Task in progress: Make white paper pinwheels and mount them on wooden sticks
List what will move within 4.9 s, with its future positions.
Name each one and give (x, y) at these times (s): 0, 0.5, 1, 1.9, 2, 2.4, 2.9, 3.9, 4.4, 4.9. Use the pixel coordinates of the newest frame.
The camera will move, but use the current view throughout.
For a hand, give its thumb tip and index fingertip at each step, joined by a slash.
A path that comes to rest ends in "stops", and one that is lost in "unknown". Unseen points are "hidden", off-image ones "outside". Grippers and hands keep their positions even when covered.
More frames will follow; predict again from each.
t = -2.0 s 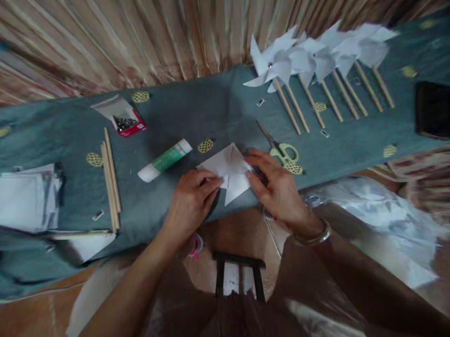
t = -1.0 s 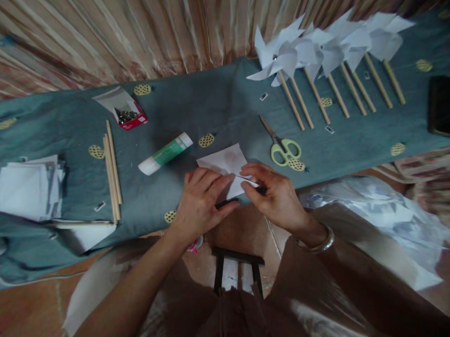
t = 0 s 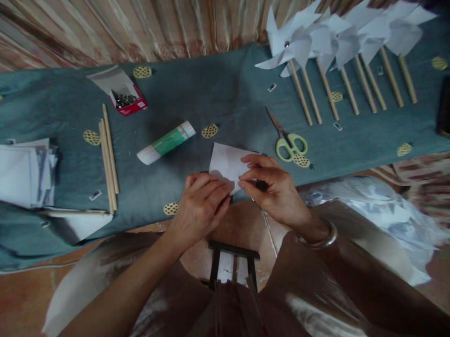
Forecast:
left hand: (229, 195)/(235, 190) (231, 197)/(238, 191) (232, 195)/(239, 190) (233, 196)/(239, 191) (233, 196)/(238, 191) (234, 196)/(237, 190) (233, 192)/(235, 187) (239, 191)/(242, 183) (231, 192)/(232, 191) (232, 197)/(233, 197)
right hand: (242, 182)/(240, 187) (240, 178)/(239, 184) (240, 178)/(238, 183) (240, 179)/(238, 181) (239, 179)/(237, 180) (241, 182)/(232, 180) (240, 184)/(227, 181) (256, 177)/(244, 169) (254, 189)/(242, 178) (248, 186)/(243, 187)

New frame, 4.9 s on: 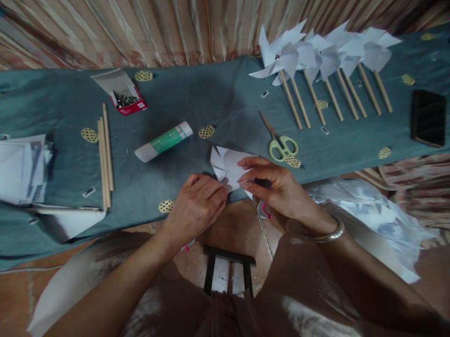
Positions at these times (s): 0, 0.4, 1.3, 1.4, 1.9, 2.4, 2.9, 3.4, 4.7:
left hand: (228, 194)/(228, 194) (231, 198)/(238, 193) (231, 196)/(234, 190) (231, 195)/(235, 191) (232, 196)/(235, 190) (231, 196)/(235, 191) (230, 195)/(235, 192) (232, 193)/(234, 191) (231, 185)/(231, 180)
right hand: (243, 183)/(238, 184) (236, 182)/(236, 184) (237, 178)/(235, 182) (237, 178)/(235, 182) (236, 179)/(235, 179) (236, 179)/(234, 178) (236, 181)/(228, 181) (234, 186)/(224, 180) (253, 170)/(243, 164)

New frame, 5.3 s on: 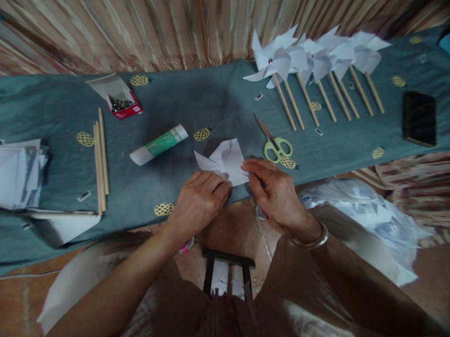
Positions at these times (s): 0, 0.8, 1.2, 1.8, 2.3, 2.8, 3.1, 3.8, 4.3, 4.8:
left hand: (229, 189)/(228, 188) (224, 195)/(227, 193) (229, 198)/(235, 190) (228, 196)/(234, 189) (227, 195)/(234, 189) (228, 195)/(234, 189) (228, 194)/(234, 190) (229, 192)/(230, 190) (229, 192)/(228, 192) (225, 188)/(228, 185)
right hand: (252, 175)/(238, 170) (239, 182)/(238, 184) (236, 178)/(235, 181) (236, 177)/(236, 181) (235, 176)/(235, 180) (236, 177)/(228, 176) (236, 179)/(230, 179) (230, 181)/(220, 179) (228, 182)/(221, 182) (253, 165)/(243, 155)

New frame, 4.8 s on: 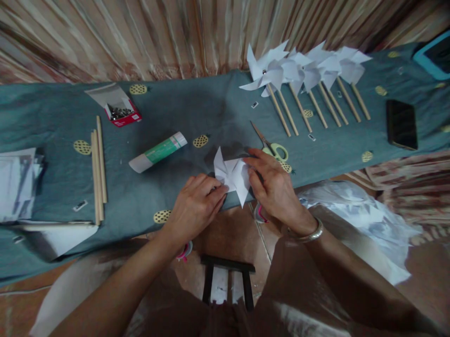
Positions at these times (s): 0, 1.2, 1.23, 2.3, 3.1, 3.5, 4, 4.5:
green and white glue stick: (158, 153) (158, 153) (158, 153) (158, 153) (158, 153) (157, 152) (182, 147) (247, 159)
white glue stick cap: (139, 164) (139, 164) (139, 164) (139, 164) (139, 164) (135, 164) (160, 167) (217, 174)
left hand: (225, 193)/(227, 190) (231, 200)/(231, 196) (231, 200)/(231, 196) (221, 181)/(225, 182) (228, 178)/(226, 180) (154, 155)/(146, 139) (178, 166)/(175, 157) (238, 181)/(231, 168)
right hand: (252, 170)/(241, 161) (254, 184)/(246, 181) (254, 184)/(246, 181) (256, 171)/(246, 168) (255, 165)/(242, 161) (249, 161)/(239, 157) (236, 155)/(230, 153) (237, 163)/(229, 161)

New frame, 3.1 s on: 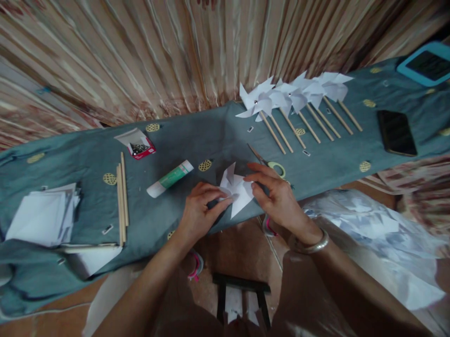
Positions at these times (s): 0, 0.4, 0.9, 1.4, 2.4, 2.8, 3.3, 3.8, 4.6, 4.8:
green and white glue stick: (170, 179) (169, 179) (190, 175) (245, 183) (269, 179) (261, 196) (250, 209) (246, 214) (262, 193) (262, 190)
white glue stick cap: (155, 190) (152, 191) (173, 193) (220, 198) (193, 196) stops
left hand: (231, 199)/(229, 200) (168, 183)/(161, 170) (188, 192)/(185, 184) (237, 204)/(232, 191) (229, 210)/(233, 207) (228, 212)/(233, 209) (230, 210)/(236, 206) (230, 211)/(236, 206) (230, 211)/(234, 207) (228, 210)/(232, 208)
right hand: (254, 185)/(242, 182) (249, 182)/(239, 179) (235, 181)/(230, 179) (234, 191)/(230, 187) (260, 180)/(256, 180) (241, 211)/(245, 207) (236, 223)/(234, 212) (235, 224)/(228, 214) (242, 209)/(244, 202) (242, 205)/(246, 201)

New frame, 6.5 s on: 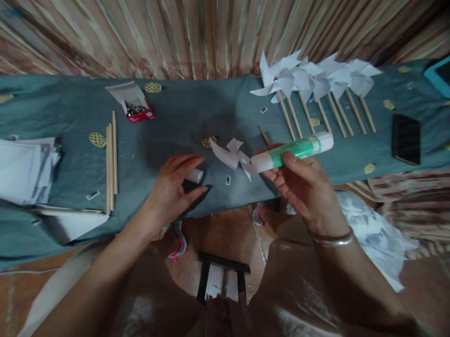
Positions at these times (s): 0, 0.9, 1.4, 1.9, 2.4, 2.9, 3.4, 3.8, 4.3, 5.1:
white folded paper pinwheel: (233, 157) (233, 157) (233, 157) (233, 157) (233, 157) (218, 175) (217, 178) (223, 179) (232, 182) (229, 181)
green and white glue stick: (289, 153) (259, 157) (250, 146) (234, 155) (218, 161) (172, 157) stops
white glue stick cap: (195, 175) (169, 166) (199, 172) (199, 170) (191, 174) (154, 167) stops
left hand: (205, 184)/(207, 160) (180, 170)/(181, 158) (211, 178)/(209, 164) (216, 179)/(212, 162) (210, 177)/(206, 166) (167, 168)/(161, 156) (197, 194)/(206, 188) (216, 197)/(220, 194) (225, 201)/(231, 197) (224, 202)/(231, 198)
right hand: (280, 154)/(269, 155) (255, 155)/(244, 160) (243, 147)/(236, 150) (226, 157)/(224, 151) (202, 163)/(208, 173) (240, 176)/(237, 157) (246, 176)/(239, 163) (233, 204)/(227, 191) (245, 204)/(239, 197) (232, 190)/(231, 193)

